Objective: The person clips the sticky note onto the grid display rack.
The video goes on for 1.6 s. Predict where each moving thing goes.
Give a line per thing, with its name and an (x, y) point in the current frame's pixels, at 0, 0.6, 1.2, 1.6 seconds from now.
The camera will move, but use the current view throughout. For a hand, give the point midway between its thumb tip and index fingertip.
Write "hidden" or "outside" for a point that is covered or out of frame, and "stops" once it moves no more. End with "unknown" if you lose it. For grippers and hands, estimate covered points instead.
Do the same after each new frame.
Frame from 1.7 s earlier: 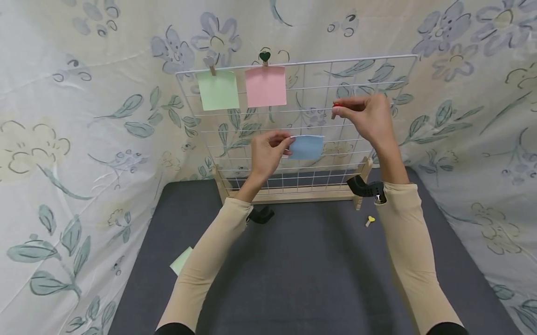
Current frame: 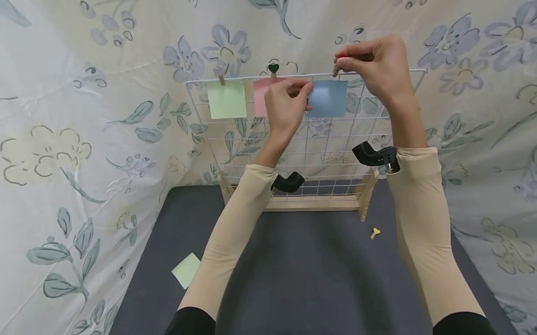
red heart clothespin: (336, 67) (332, 68) (329, 70) (327, 75)
right hand: (341, 55) (336, 57) (332, 60) (330, 65)

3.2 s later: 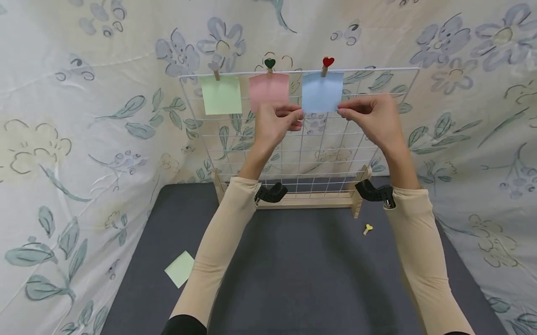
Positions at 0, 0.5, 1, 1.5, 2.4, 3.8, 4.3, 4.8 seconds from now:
light green sticky note: (180, 269) (180, 269) (180, 269) (180, 269) (180, 269) (189, 250) (200, 236) (219, 222)
yellow heart clothespin: (368, 229) (368, 229) (368, 229) (368, 229) (368, 229) (363, 223) (361, 220) (362, 219)
left hand: (304, 110) (288, 128) (270, 145) (253, 161) (218, 202) (183, 252) (188, 234) (207, 219)
right hand: (342, 108) (343, 127) (348, 150) (359, 170) (371, 205) (371, 224) (367, 218) (367, 216)

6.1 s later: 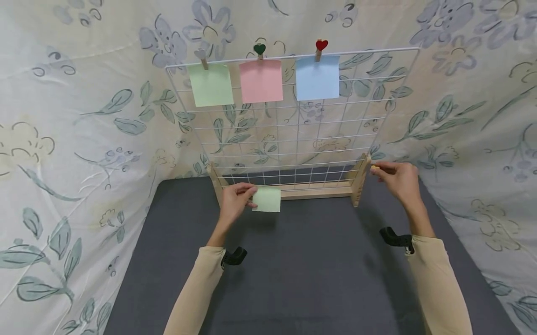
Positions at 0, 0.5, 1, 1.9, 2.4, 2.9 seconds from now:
light green sticky note: (266, 199) (284, 184) (307, 163) (354, 119) (369, 93) (369, 78)
yellow heart clothespin: (372, 169) (382, 148) (387, 127) (403, 74) (406, 43) (391, 37)
left hand: (258, 188) (274, 172) (297, 151) (339, 105) (357, 75) (358, 61)
right hand: (375, 166) (384, 144) (389, 121) (405, 65) (408, 35) (395, 28)

